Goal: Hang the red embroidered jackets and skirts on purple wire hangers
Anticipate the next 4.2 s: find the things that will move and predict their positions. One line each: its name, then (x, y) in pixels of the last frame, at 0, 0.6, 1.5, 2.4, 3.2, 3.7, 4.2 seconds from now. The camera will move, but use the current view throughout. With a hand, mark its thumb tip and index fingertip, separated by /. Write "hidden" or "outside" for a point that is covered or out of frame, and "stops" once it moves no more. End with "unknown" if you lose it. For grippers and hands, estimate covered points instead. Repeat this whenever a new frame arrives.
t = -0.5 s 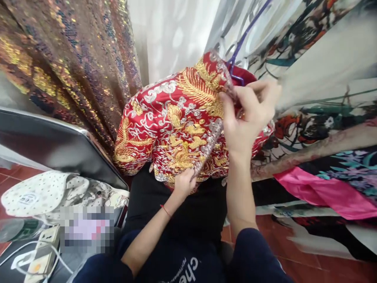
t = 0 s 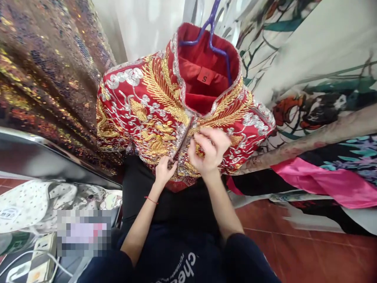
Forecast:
left hand: (175, 163)/(172, 164) (164, 163)/(162, 162) (171, 170)/(166, 173) (172, 171)/(166, 173) unknown
right hand: (189, 145)/(190, 139) (180, 168)/(178, 167) (172, 172)/(173, 178) (171, 172)/(176, 179) (177, 172)/(178, 176) (173, 173)/(177, 175) (173, 173)/(176, 173)

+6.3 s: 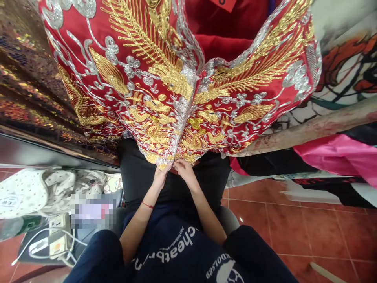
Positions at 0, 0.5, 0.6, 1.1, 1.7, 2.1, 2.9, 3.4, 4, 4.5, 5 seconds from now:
red and gold embroidered jacket: (186, 102) (183, 103) (184, 102) (180, 103) (173, 98) (170, 100) (176, 106) (183, 106) (170, 97) (173, 88) (181, 106)
left hand: (172, 163)/(171, 160) (172, 162)/(172, 164) (172, 164)/(170, 167) (174, 145)/(172, 148) (172, 141)/(171, 147) (173, 139)/(172, 144) (182, 44)/(181, 45) (158, 29)/outside (95, 8)/outside outside (87, 38)/(58, 74)
right hand: (173, 162)/(174, 166) (178, 139)/(175, 144) (176, 142)/(173, 145) (173, 141)/(169, 144) (181, 97)/(176, 107) (181, 75)/(177, 88) (189, 68)/(191, 106) (289, 0)/outside outside (299, 8)/(281, 16) (257, 58)/(291, 82)

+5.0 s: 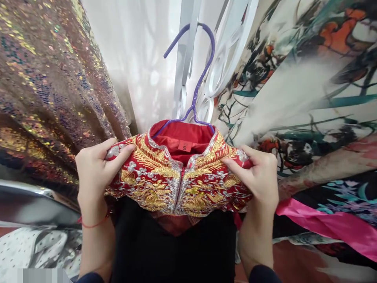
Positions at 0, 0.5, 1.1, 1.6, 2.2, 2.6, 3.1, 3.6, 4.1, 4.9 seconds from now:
red and gold embroidered jacket: (180, 179) (178, 163) (180, 167) (180, 174) (181, 177) (181, 172) (177, 174) (180, 169) (182, 167) (184, 169)
left hand: (133, 146)/(112, 161) (135, 136)/(125, 146) (136, 138)/(125, 148) (135, 138)/(123, 148) (137, 141)/(129, 133) (169, 156)/(176, 151) (168, 158)/(172, 155) (171, 163)/(153, 157) (163, 193)/(163, 198) (155, 191)/(147, 191)
right hand: (221, 153)/(245, 165) (213, 142)/(234, 153) (212, 141)/(232, 151) (212, 144)/(234, 154) (218, 145)/(228, 148) (181, 171)/(178, 174) (172, 161)/(167, 168) (171, 180)/(169, 189) (164, 197)/(164, 197) (194, 179)/(194, 170)

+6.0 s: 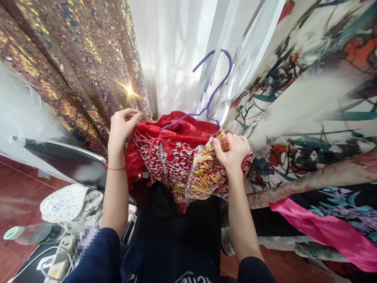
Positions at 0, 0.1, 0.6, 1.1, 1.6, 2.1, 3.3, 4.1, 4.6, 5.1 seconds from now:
red and gold embroidered jacket: (209, 165) (207, 168) (208, 174) (233, 192) (257, 211) (215, 199) (166, 216) (171, 233) outside (197, 240)
red embroidered skirt: (174, 161) (171, 160) (166, 150) (186, 165) (172, 155) (138, 246) stops
left hand: (138, 114)/(141, 114) (149, 115)/(154, 117) (219, 138)/(219, 131) (219, 138)/(213, 131) (223, 140)/(223, 127) (209, 214)/(203, 192) (145, 204)/(151, 203) (135, 193)/(138, 186) outside outside/(192, 247)
right hand: (213, 139)/(225, 148) (214, 141)/(222, 150) (219, 155)/(223, 160) (265, 174)/(264, 187) (285, 215)/(274, 221) (202, 205)/(203, 189) (208, 198)/(218, 180) (241, 269)/(234, 270) outside (212, 215)/(211, 185)

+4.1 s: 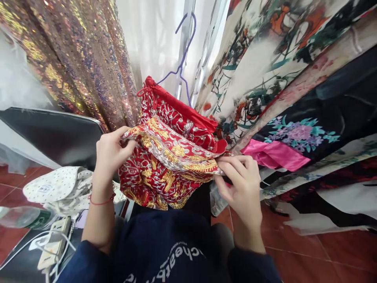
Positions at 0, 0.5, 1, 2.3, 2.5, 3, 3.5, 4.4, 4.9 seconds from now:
red and gold embroidered jacket: (165, 165) (161, 202) (186, 169) (67, 132) (71, 132) (63, 129) stops
red embroidered skirt: (177, 118) (177, 118) (177, 118) (177, 118) (177, 118) (177, 118) (177, 129) (186, 117) (184, 116)
purple wire hanger: (180, 68) (180, 68) (180, 68) (180, 68) (180, 68) (180, 68) (184, 66) (189, 67) (189, 66)
left hand: (131, 141)/(133, 139) (141, 135)/(126, 140) (161, 133)/(178, 118) (14, 141)/(31, 128) (35, 143)/(35, 124) (145, 118)/(138, 98) (155, 94)/(153, 104) (161, 102)/(161, 110) (159, 114)/(166, 109)
right hand: (217, 172)/(211, 171) (215, 196)/(207, 199) (194, 141)/(192, 121) (111, 142)/(89, 137) (109, 145)/(84, 140) (158, 145)/(157, 140) (192, 144)/(193, 137) (160, 125)/(166, 123) (181, 133)/(178, 134)

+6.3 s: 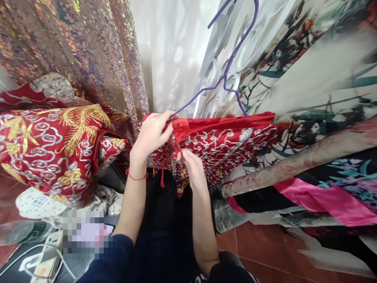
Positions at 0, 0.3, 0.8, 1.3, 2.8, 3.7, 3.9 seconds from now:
left hand: (171, 124)/(179, 119) (169, 127)/(179, 120) (176, 123)/(175, 124) (179, 122)/(169, 131) (180, 116)/(173, 127) (161, 117)/(165, 111) (154, 112)/(158, 107)
right hand: (183, 151)/(178, 162) (186, 177)/(186, 180) (173, 141)/(174, 137) (171, 138)/(170, 143) (168, 163)/(168, 170) (245, 138)/(249, 128) (256, 146)/(255, 141)

